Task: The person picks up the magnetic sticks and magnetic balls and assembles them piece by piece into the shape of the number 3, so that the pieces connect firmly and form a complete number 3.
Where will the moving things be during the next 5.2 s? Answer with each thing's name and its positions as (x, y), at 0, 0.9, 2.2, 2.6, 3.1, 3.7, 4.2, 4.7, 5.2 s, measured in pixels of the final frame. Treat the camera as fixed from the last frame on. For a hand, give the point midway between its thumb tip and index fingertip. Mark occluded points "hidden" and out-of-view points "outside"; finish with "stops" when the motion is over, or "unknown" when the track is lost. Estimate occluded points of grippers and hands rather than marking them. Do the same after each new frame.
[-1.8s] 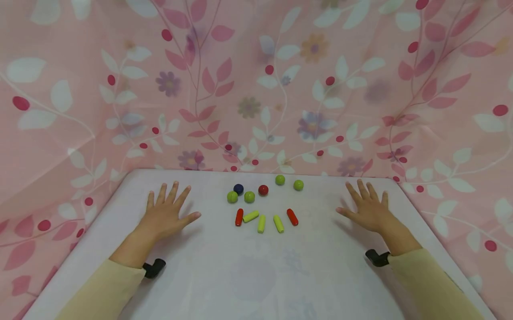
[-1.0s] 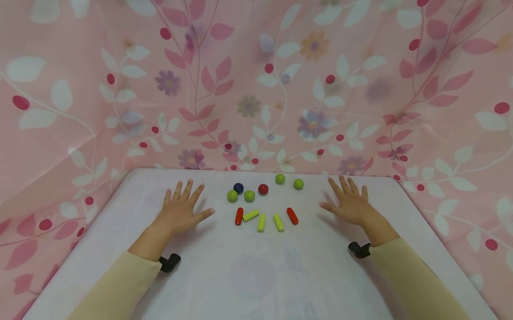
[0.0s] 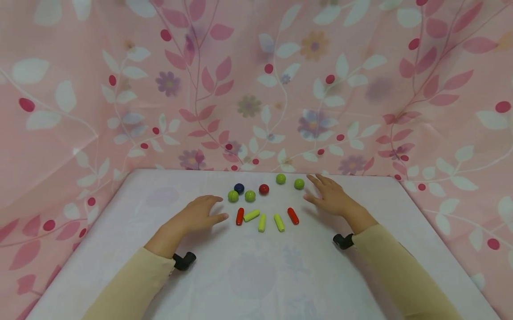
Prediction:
red magnetic stick: (240, 216) (240, 216) (238, 215) (238, 214) (237, 217) (235, 219) (239, 224) (250, 229) (259, 232)
green magnetic ball: (299, 184) (299, 184) (299, 185) (300, 186) (302, 190) (304, 203) (302, 215) (296, 225) (286, 231)
left hand: (223, 209) (237, 210) (240, 216) (238, 216) (235, 219) (234, 222) (238, 228) (248, 232) (256, 234)
right hand: (306, 187) (296, 183) (297, 183) (298, 186) (300, 191) (302, 203) (301, 216) (294, 226) (284, 232)

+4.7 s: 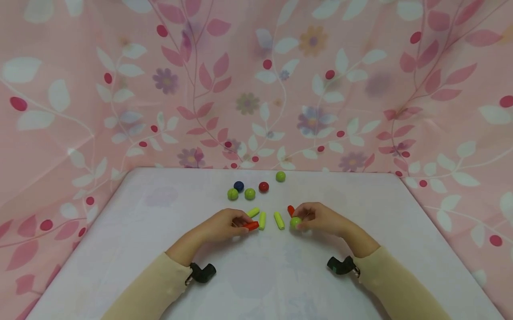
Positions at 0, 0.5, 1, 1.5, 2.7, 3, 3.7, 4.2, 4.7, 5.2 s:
red magnetic stick: (250, 227) (259, 230) (265, 234) (267, 235) stops
green magnetic ball: (296, 223) (286, 229) (282, 232) (281, 234) stops
left hand: (248, 230) (256, 232) (262, 237) (263, 238) (264, 240) (265, 238) (262, 234) (248, 215) (237, 196) (233, 191)
right hand: (294, 224) (284, 230) (280, 234) (279, 235) stops

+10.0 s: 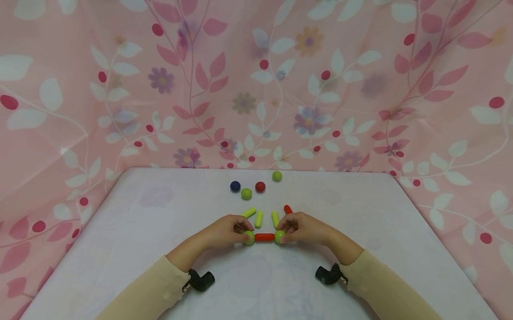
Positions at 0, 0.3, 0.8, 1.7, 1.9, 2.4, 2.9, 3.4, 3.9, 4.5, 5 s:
right hand: (278, 238) (279, 238) (280, 220) (274, 215) (272, 216) (271, 218) (273, 216) (276, 213) (277, 216) stops

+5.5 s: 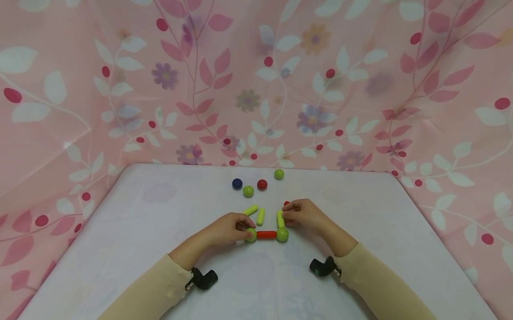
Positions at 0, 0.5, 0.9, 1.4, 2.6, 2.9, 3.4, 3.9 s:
right hand: (281, 214) (283, 209) (277, 195) (271, 184) (261, 181) (259, 182) (260, 184) (265, 183)

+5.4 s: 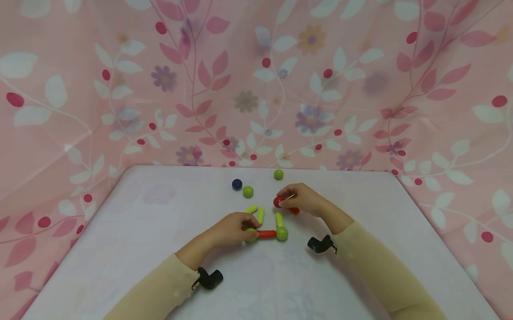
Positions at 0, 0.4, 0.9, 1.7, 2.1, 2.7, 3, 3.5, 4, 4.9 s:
left hand: (257, 233) (267, 234) (271, 235) (271, 237) (271, 238) (270, 238) (269, 238) stops

